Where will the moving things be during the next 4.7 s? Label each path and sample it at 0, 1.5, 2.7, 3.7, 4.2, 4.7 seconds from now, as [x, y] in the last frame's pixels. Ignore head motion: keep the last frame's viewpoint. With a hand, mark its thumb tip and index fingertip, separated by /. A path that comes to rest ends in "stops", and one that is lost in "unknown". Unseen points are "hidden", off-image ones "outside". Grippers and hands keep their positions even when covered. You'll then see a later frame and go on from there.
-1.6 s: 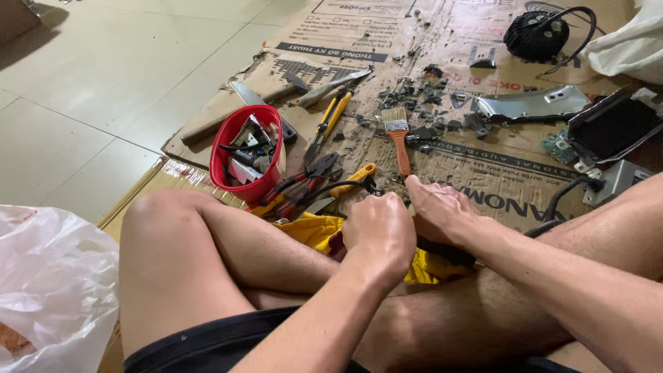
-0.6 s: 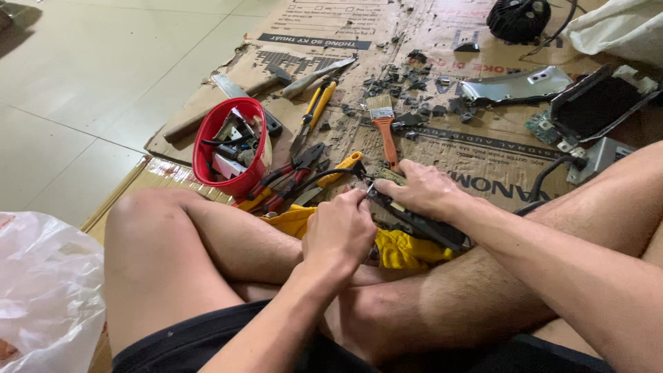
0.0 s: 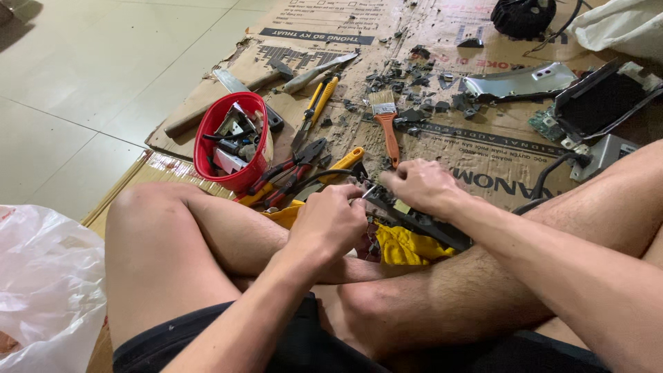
amber-handled screwdriver: [360, 200] hidden [308, 172] [322, 199] [328, 210] [328, 210]
red and black pliers: [291, 166] [291, 166] [291, 166] [291, 166] [291, 166] [313, 152]
circuit board in broken black casing: [410, 213] [415, 214] [422, 220] [406, 211] [410, 211] [412, 209]
left hand: [360, 197]/[369, 194] [385, 185]/[382, 200] [389, 203]/[385, 204] [306, 187]/[307, 191] [301, 187]/[290, 172] [298, 176]/[289, 165]
right hand: [382, 174]/[398, 193] [387, 230]/[418, 207] [390, 221]/[415, 207] [380, 219]/[395, 186] stops

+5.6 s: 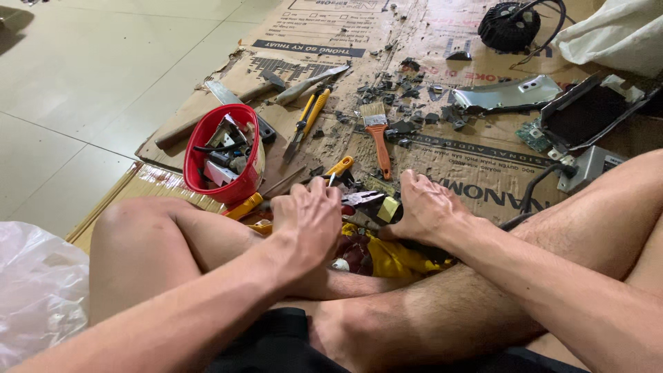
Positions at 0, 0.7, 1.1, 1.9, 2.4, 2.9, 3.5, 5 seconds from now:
amber-handled screwdriver: [330, 183] [330, 183] [330, 183] [330, 183] [330, 183] [330, 183] [349, 213] [371, 221]
red and black pliers: [340, 203] [341, 212] [357, 206] [308, 184] [312, 193] [312, 193] [312, 193] [325, 193]
circuit board in broken black casing: [397, 219] [394, 219] [410, 222] [408, 219] [413, 231] [404, 221] stops
left hand: [327, 208]/[320, 205] [338, 229]/[336, 240] [364, 230]/[358, 238] [320, 198]/[307, 191] [364, 199]/[365, 198] [233, 154]/[220, 148] [356, 235]/[337, 223] [315, 210]/[304, 198]
right hand: [375, 237]/[407, 194] [372, 242]/[404, 201] [385, 208]/[407, 180] [389, 174]/[385, 178] [376, 188]/[374, 214] [392, 194]/[389, 193] [388, 189]/[378, 180] [379, 185]/[402, 189]

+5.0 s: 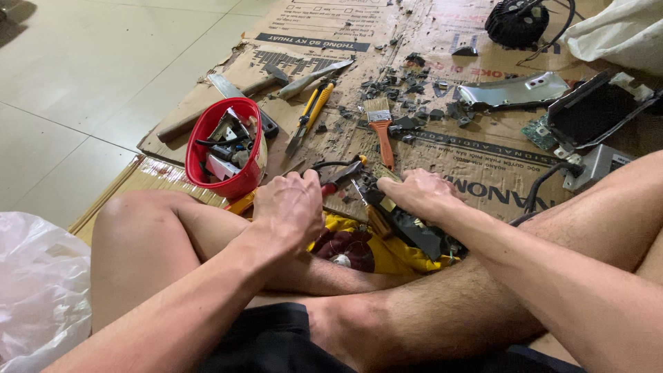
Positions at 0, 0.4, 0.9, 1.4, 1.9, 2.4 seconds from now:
red and black pliers: [326, 189] [339, 190] [346, 196] [347, 198] [351, 209] [349, 212]
left hand: [316, 206]/[305, 193] [324, 189]/[317, 192] [340, 206]/[320, 204] [354, 217]/[340, 222] [370, 219]/[370, 234] [366, 226]/[362, 239]
right hand: [381, 181]/[404, 186] [386, 208]/[401, 194] [377, 211]/[397, 190] [381, 207]/[396, 189] [381, 199]/[400, 187] [387, 176]/[385, 172]

